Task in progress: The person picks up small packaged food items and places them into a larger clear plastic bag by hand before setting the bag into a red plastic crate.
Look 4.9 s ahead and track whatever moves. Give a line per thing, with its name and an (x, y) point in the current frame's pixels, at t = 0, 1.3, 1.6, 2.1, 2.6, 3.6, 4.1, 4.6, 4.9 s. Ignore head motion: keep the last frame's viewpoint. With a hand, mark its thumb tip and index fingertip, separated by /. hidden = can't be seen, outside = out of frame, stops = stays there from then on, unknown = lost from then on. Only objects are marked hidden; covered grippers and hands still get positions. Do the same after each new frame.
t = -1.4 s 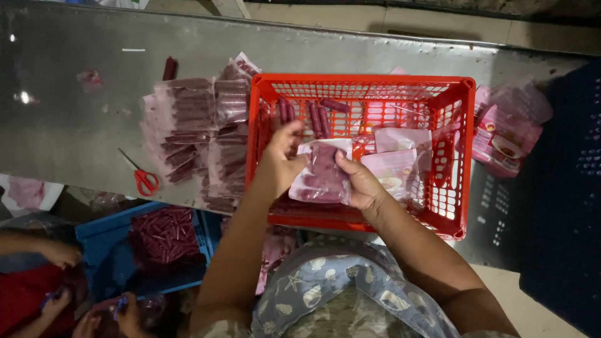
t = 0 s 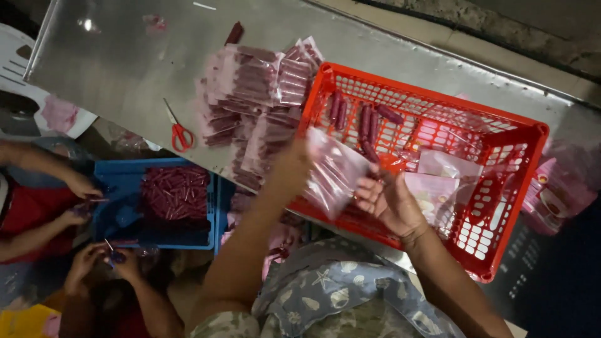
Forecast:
pink and clear plastic pouch: (333, 172) (270, 135) stops
pink and clear plastic pouch: (432, 195) (420, 174) (403, 177) (465, 154) (446, 176) (434, 188) (409, 183) (404, 193) (398, 195)
handful of red sausages: hidden hidden hidden (366, 184) (364, 174) (370, 165) (401, 200) (385, 195) (378, 198)
left hand: (310, 149)/(307, 158) (379, 172)/(366, 142) (397, 180)/(393, 149) (462, 152)/(460, 135) (366, 178)/(384, 156) (368, 177)/(379, 158) (423, 192)/(428, 185) (396, 196)/(404, 188) (390, 207)/(398, 180)
right hand: (403, 172)/(370, 166) (407, 181)/(411, 176) (419, 206)/(419, 180) (464, 153)/(467, 149) (475, 167)/(480, 161) (452, 187)/(457, 176) (420, 180)/(424, 162) (412, 177)/(410, 170) (404, 178)/(401, 171)

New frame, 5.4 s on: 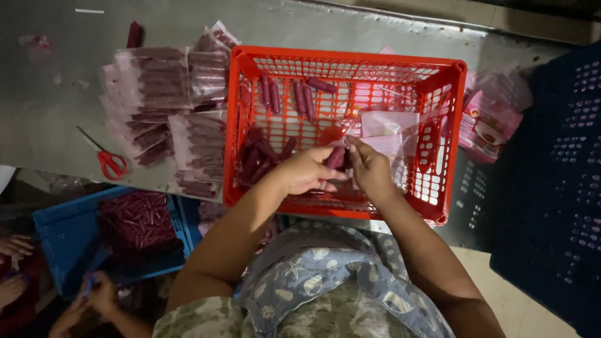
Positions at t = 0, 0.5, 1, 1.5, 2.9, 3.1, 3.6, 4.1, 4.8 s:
red plastic crate: (344, 133) (344, 133) (344, 133) (344, 133) (344, 133) (344, 133) (344, 133) (364, 144) (393, 160)
pink and clear plastic pouch: (346, 161) (341, 153) (320, 142) (321, 141) (323, 154) (281, 139) (201, 102) (213, 100) (208, 77)
handful of red sausages: (335, 161) (335, 161) (320, 149) (320, 142) (323, 158) (283, 143) (204, 104) (215, 103) (213, 76)
left hand: (338, 174)/(341, 150) (334, 155)/(336, 150) (310, 138)/(324, 117) (302, 139)/(320, 114) (315, 135)/(309, 144) (272, 136)/(270, 142) (191, 91)/(183, 99) (187, 94)/(184, 93) (232, 101)/(238, 100)
right hand: (348, 150)/(343, 139) (339, 148)/(333, 145) (344, 133)/(340, 105) (316, 154)/(312, 121) (335, 133)/(322, 137) (329, 141)/(320, 135) (376, 133)/(378, 134) (453, 160)/(483, 128) (482, 174)/(515, 148)

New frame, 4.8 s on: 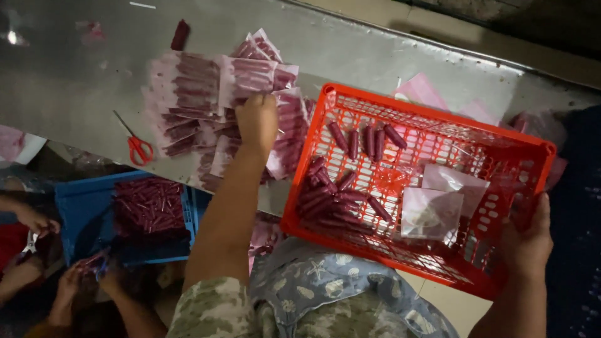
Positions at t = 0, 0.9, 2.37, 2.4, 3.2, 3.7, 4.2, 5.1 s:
pink and clear plastic pouch: (431, 214) (433, 204) (514, 156) (512, 156) (484, 172) (487, 175) (479, 182) (439, 194)
handful of red sausages: (367, 141) (367, 141) (367, 141) (367, 141) (352, 132) (368, 132) (374, 144) (395, 188)
left hand: (265, 107)/(271, 107) (327, 149)/(328, 149) (428, 123)/(426, 114) (419, 122)/(414, 109) (362, 140)/(344, 116) (383, 122)/(364, 116) (398, 137)/(378, 127) (418, 191)/(417, 178)
right hand: (507, 214)/(544, 192) (399, 205)/(411, 203) (513, 139)/(523, 130) (516, 141)/(523, 131) (487, 156)/(486, 151) (494, 159)/(493, 151) (482, 171)/(482, 159) (420, 171)/(414, 172)

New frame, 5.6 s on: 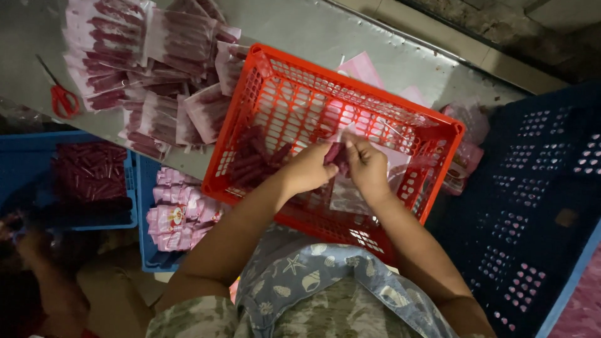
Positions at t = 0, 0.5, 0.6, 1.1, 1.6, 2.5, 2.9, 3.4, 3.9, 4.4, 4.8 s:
pink and clear plastic pouch: (345, 153) (347, 150) (345, 156) (349, 157) (350, 161) (298, 164) (280, 170) (236, 152) (189, 100) (185, 96) (185, 96)
pink and clear plastic pouch: (349, 195) (349, 195) (349, 195) (349, 195) (349, 195) (349, 195) (349, 195) (349, 195) (352, 191) (360, 185) (327, 151)
handful of red sausages: (335, 155) (338, 161) (340, 164) (346, 159) (344, 161) (299, 166) (278, 172) (237, 155) (191, 101) stops
left hand: (339, 167)/(337, 146) (341, 154)/(344, 150) (334, 155)/(342, 145) (353, 137)/(354, 125) (348, 160)/(348, 137) (280, 140)/(283, 114) (261, 152)/(263, 120) (232, 127)/(228, 122) (173, 79)/(169, 81) (217, 103)/(214, 87) (320, 163)/(323, 122)
right hand: (345, 138)/(342, 150) (342, 149)/(335, 150) (337, 158)/(334, 149) (356, 151)/(353, 134) (359, 150)/(351, 135) (317, 160)/(309, 143) (308, 155)/(298, 141) (341, 166)/(324, 157) (359, 165)/(366, 165) (350, 172)/(355, 171) (363, 170)/(345, 155)

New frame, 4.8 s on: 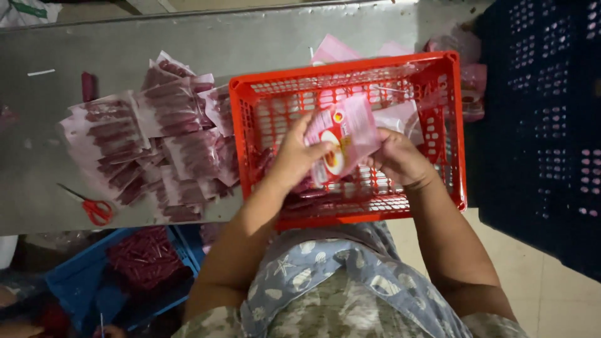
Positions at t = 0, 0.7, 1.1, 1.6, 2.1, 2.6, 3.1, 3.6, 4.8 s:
pink and clear plastic pouch: (342, 138) (348, 123) (397, 150) (395, 149) (380, 149) (350, 148) (341, 151) (342, 142) (350, 133)
handful of red sausages: (293, 180) (293, 180) (309, 175) (306, 168) (310, 165) (319, 165) (327, 163) (335, 149) (342, 138)
left hand: (341, 151)/(325, 114) (346, 131)/(345, 124) (308, 183)/(316, 158) (305, 180)/(314, 167) (311, 176)/(316, 162) (336, 164)/(331, 154) (341, 174)/(334, 145) (330, 167)/(331, 144) (345, 141)/(337, 126)
right hand: (384, 138)/(360, 133) (365, 115)/(366, 121) (405, 134)/(409, 130) (413, 139)/(416, 129) (391, 135)/(391, 126) (356, 132)/(354, 122) (348, 131)/(343, 130) (351, 126)/(344, 126) (353, 125)/(345, 125)

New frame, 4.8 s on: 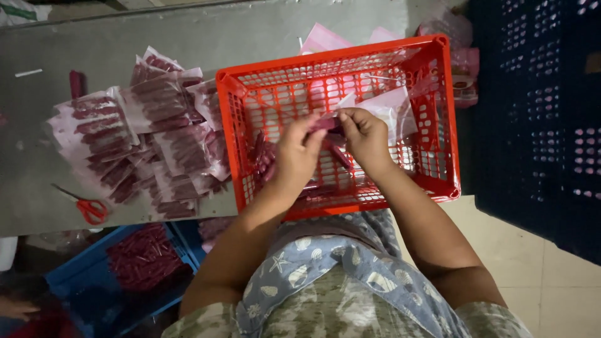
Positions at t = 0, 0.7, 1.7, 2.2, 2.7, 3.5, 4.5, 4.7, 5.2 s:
pink and clear plastic pouch: (338, 122) (329, 127) (324, 136) (334, 131) (396, 122) (362, 124) (320, 144) (307, 151) (184, 150)
handful of red sausages: (328, 127) (333, 140) (324, 141) (328, 142) (391, 123) (363, 129) (320, 147) (310, 155) (187, 152)
single red sausage: hidden hidden hidden hidden hidden (305, 125) (317, 136) (311, 139) hidden
left hand: (333, 130)/(324, 116) (329, 128)/(333, 98) (309, 165)/(307, 141) (314, 153)/(313, 122) (334, 102)/(332, 92) (294, 133)/(295, 115) (294, 127)/(281, 113) (309, 135)/(284, 124) (177, 125)/(171, 134)
right hand: (341, 114)/(333, 114) (350, 124)/(335, 116) (339, 121)/(336, 123) (373, 107)/(335, 111) (423, 118)/(395, 103) (410, 92)/(353, 100) (341, 125)/(321, 124) (324, 132)/(306, 133) (360, 115)/(362, 112)

